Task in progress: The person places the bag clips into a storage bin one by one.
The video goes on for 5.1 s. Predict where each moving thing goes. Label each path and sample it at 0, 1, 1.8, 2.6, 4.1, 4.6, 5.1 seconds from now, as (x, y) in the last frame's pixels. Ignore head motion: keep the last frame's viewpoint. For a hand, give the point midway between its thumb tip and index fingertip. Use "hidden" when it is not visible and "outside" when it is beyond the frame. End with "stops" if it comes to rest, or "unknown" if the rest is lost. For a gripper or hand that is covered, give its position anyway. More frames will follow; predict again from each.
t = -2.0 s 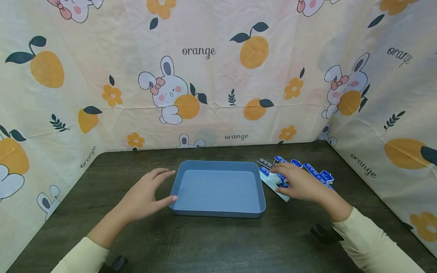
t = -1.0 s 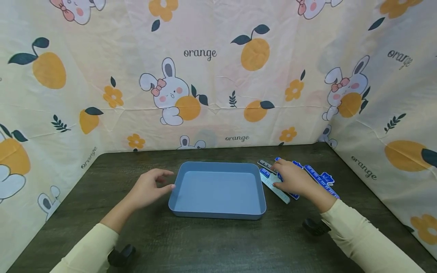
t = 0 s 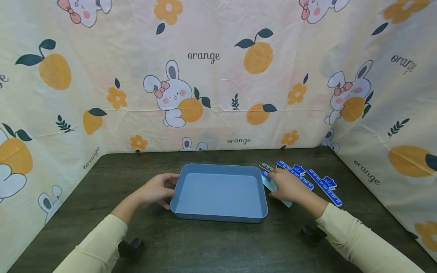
mint green bag clip: (277, 190) (279, 192) (284, 188) (275, 181) (242, 180) (228, 181) (226, 184)
right hand: (268, 187) (271, 190) (277, 186) (269, 180) (238, 180) (224, 181) (222, 185)

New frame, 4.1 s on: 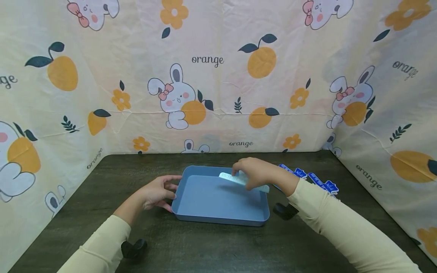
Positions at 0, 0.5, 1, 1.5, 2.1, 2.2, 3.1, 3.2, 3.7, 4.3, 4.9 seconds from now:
mint green bag clip: (244, 182) (230, 182) (228, 186) stops
right hand: (239, 183) (225, 183) (223, 187) (222, 189) (221, 188) (221, 187) (227, 184) (229, 184) (236, 188) (246, 187) (262, 183)

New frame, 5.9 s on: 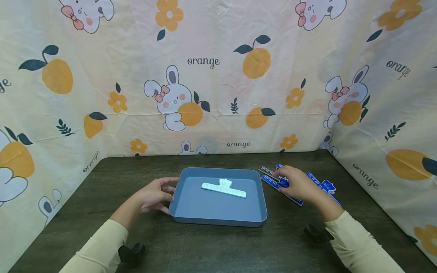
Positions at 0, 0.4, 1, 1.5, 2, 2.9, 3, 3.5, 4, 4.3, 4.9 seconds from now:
blue piano-pattern bag clip: (283, 189) (283, 189) (283, 189) (284, 189) (284, 190) (285, 188) (285, 187) (287, 184) (285, 181) (284, 179) (272, 179)
right hand: (276, 183) (277, 184) (278, 187) (279, 189) (279, 190) (281, 188) (281, 187) (282, 184) (280, 180) (277, 179) (268, 179)

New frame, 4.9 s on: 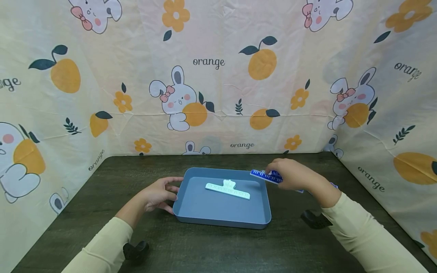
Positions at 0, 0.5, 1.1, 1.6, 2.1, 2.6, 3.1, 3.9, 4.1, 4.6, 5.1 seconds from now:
blue piano-pattern bag clip: (277, 180) (267, 181) (258, 184) (252, 185) (248, 187) (242, 189) (232, 192) (229, 207) stops
right hand: (273, 180) (263, 181) (254, 185) (247, 187) (243, 189) (236, 191) (228, 194) (224, 203) (224, 204) (224, 200) (228, 196)

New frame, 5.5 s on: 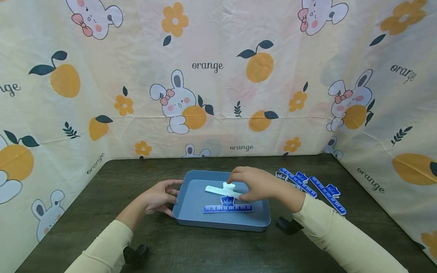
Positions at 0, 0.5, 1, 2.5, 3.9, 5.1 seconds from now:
right hand: (232, 192) (243, 188) (255, 183) (273, 178) (275, 180) (278, 184)

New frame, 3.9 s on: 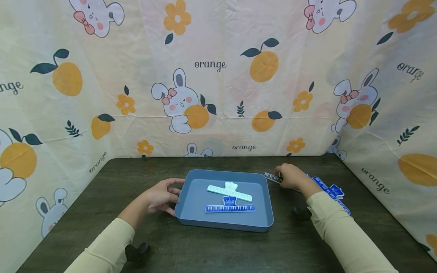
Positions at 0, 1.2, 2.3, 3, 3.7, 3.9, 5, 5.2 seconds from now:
black piano-pattern bag clip: (284, 181) (287, 186) (287, 181) (275, 178) (260, 182) (256, 183) (238, 192) (234, 193)
right hand: (278, 181) (281, 186) (280, 179) (270, 177) (253, 182) (249, 183) (231, 193) (228, 194)

